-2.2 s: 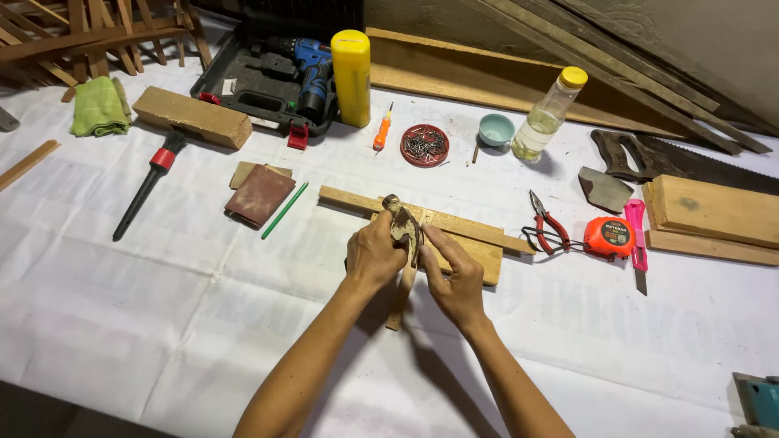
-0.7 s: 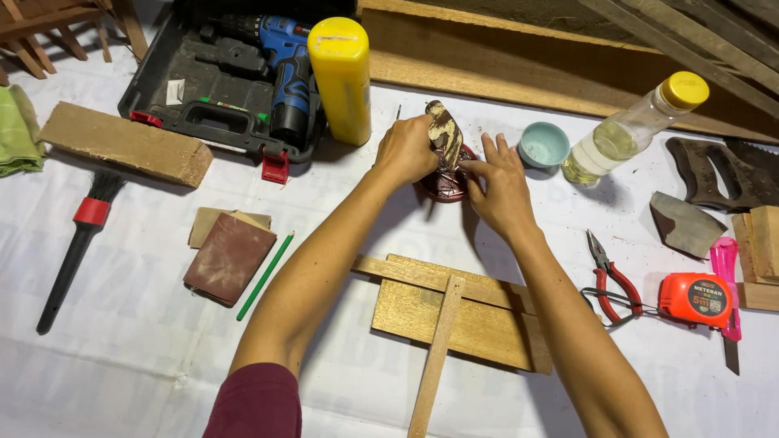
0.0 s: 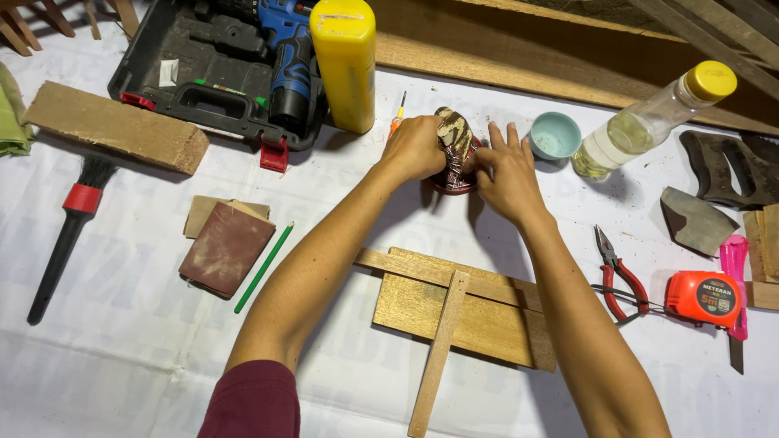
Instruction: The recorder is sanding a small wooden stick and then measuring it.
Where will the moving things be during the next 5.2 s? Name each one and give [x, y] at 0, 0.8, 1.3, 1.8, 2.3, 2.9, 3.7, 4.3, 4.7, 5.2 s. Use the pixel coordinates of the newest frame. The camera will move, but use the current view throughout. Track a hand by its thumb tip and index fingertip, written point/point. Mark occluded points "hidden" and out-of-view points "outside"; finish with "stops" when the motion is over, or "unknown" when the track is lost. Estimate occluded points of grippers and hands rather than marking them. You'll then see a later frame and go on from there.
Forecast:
claw hammer: [450, 139] [439, 128] [435, 129] [434, 129] [438, 153] [464, 269] [458, 302] [469, 302] stops
small metal nail: hidden hidden hidden [471, 149] [476, 186] [506, 294] [501, 317] hidden hidden hidden
left hand: [434, 154]/[436, 140] [427, 148]/[427, 127] [430, 149]/[428, 133] [435, 154]/[428, 134] [441, 178]/[428, 165] [468, 291]/[456, 279] [474, 329]/[452, 315] [480, 324]/[461, 314] stops
right hand: [485, 174]/[470, 172] [464, 174]/[463, 166] [464, 159]/[460, 155] [479, 143]/[474, 141] [484, 193]/[485, 188] [515, 294]/[513, 287] [512, 324]/[509, 322] [511, 327]/[507, 324] [510, 326]/[507, 324] [501, 314]/[500, 309]

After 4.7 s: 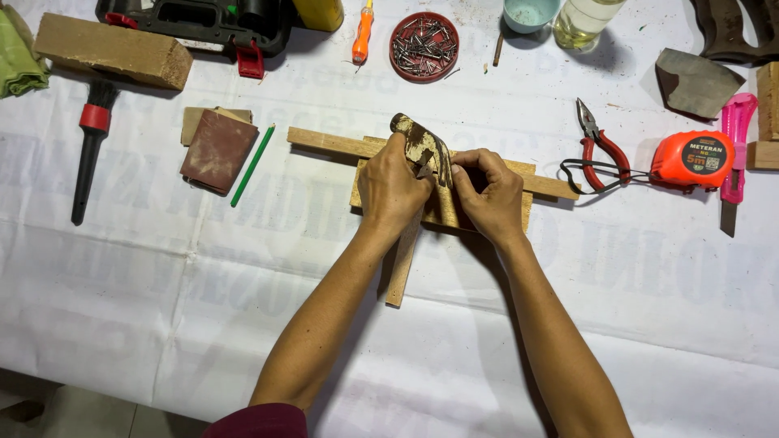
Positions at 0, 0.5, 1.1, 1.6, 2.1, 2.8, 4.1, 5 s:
claw hammer: [420, 150] [420, 148] [424, 145] [425, 144] [424, 143] [424, 143] [426, 135] [422, 144]
left hand: [430, 173]/[410, 159] [431, 172]/[411, 157] [434, 171]/[414, 157] [434, 172]/[413, 155] [432, 169]/[411, 152] [428, 167]/[409, 152] [437, 148]/[421, 143] [435, 158]/[424, 158]
right hand: [458, 169]/[456, 167] [449, 157]/[448, 153] [436, 155]/[439, 152] [437, 156]/[442, 153] [434, 155]/[438, 152] [432, 157]/[438, 156] [443, 158]/[441, 153] [441, 160]/[442, 153]

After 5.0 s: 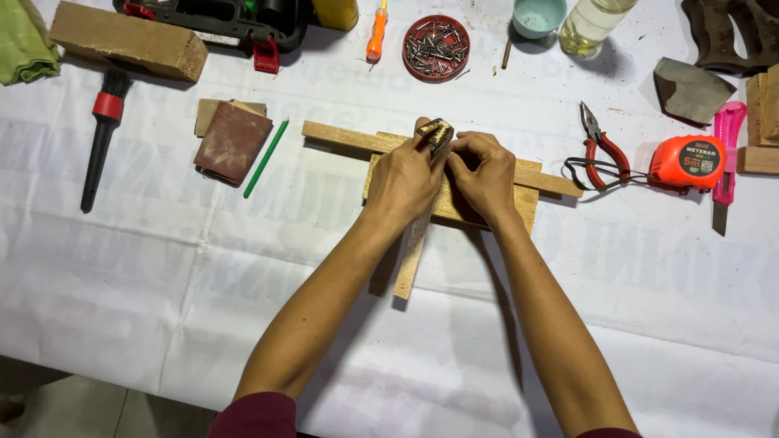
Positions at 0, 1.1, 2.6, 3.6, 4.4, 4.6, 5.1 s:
claw hammer: [433, 137] [415, 141] [429, 109] [441, 128] [441, 143] [424, 132] [411, 160]
left hand: [446, 151]/[435, 152] [429, 152]/[426, 161] [443, 123]/[433, 141] [450, 141]/[436, 146] [452, 155]/[438, 160] [441, 147]/[436, 157] [435, 193]/[420, 185]
right hand: [450, 156]/[450, 148] [447, 167]/[450, 151] [448, 168]/[453, 155] [454, 168]/[460, 159] [458, 168]/[461, 157] [450, 171]/[458, 156] [450, 172]/[454, 154]

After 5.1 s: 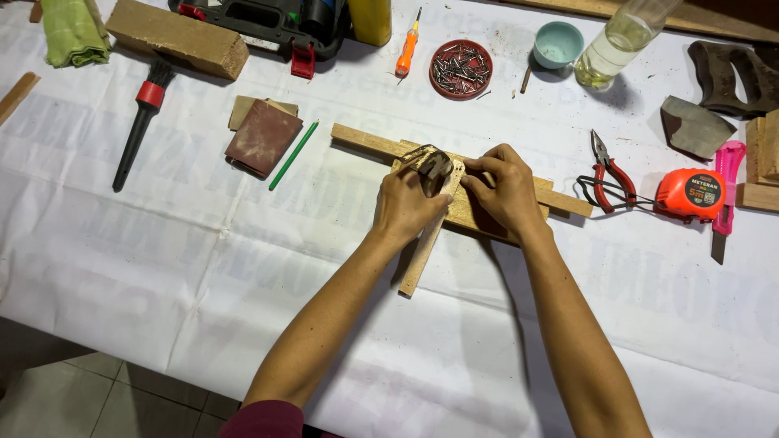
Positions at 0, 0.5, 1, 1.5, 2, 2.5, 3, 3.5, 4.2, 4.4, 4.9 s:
claw hammer: [427, 167] [427, 167] [425, 166] [422, 163] [447, 146] [446, 145] [393, 190] [250, 247] [107, 148] [110, 144] [72, 145]
T-shaped wooden strip assembly: [456, 170] [460, 160] [456, 158] [453, 162] [433, 173] stops
left hand: [449, 199]/[435, 191] [450, 197]/[437, 175] [444, 193]/[428, 169] [437, 180]/[432, 173] [451, 166]/[441, 157] [453, 164]/[446, 160] [409, 199]/[399, 185] [281, 239]/[263, 214] [165, 162]/[142, 138] [169, 159]/[146, 137] [162, 157]/[143, 129]
right hand: [463, 180]/[468, 164] [466, 169]/[472, 151] [460, 168]/[464, 149] [459, 171]/[463, 146] [461, 171]/[463, 154] [462, 171]/[463, 153] [427, 191]/[426, 157] [298, 244]/[276, 203] [172, 162]/[159, 129] [178, 156]/[167, 129] [195, 176]/[167, 138]

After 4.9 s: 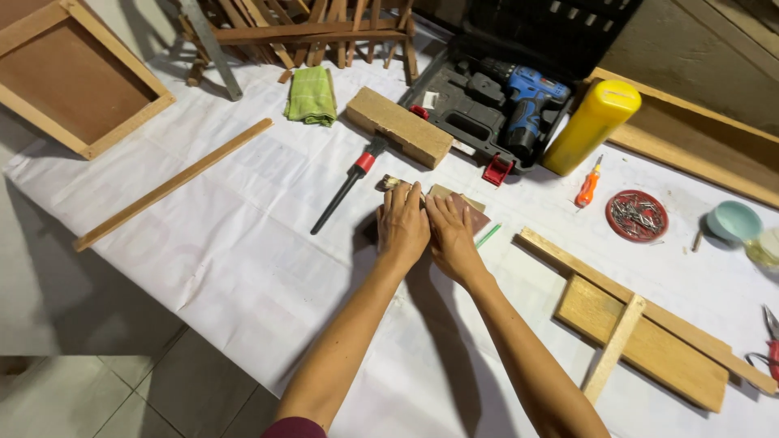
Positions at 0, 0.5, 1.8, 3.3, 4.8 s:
claw hammer: [393, 189] [433, 215] hidden hidden hidden
left hand: [424, 212]/[419, 185] [560, 279]/[568, 250] outside outside outside
right hand: [431, 234]/[427, 196] [554, 305]/[570, 261] outside outside outside

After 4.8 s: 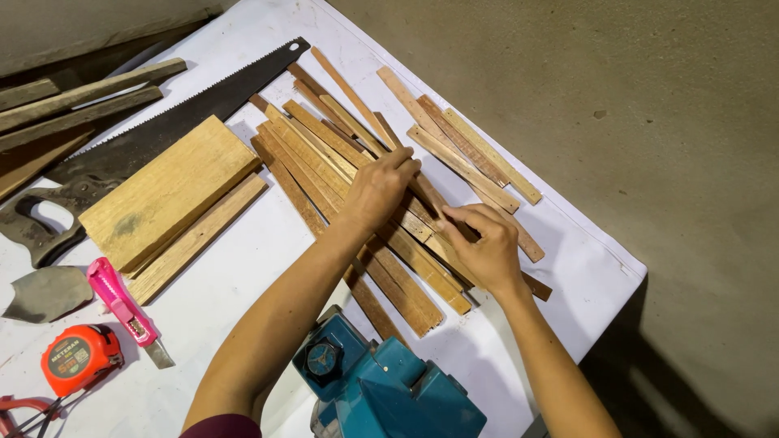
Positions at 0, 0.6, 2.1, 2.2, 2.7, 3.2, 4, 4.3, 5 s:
small flat wooden stick: [463, 141] [463, 141] [406, 161] [396, 166] [322, 197] [238, 259] outside outside outside
short pale wooden strip: [463, 168] [413, 168] [394, 163] [394, 163] [394, 163] [394, 163] hidden hidden hidden
left hand: [409, 166]/[418, 160] [389, 171]/[388, 176] [339, 151]/[325, 133] [325, 159]/[312, 145] [236, 245]/[220, 224] [120, 394]/[88, 378] outside outside outside
right hand: [444, 224]/[445, 209] [446, 208]/[440, 191] [456, 187]/[442, 174] [444, 185]/[430, 171] [351, 240]/[335, 210] [254, 309]/[228, 288] outside outside outside

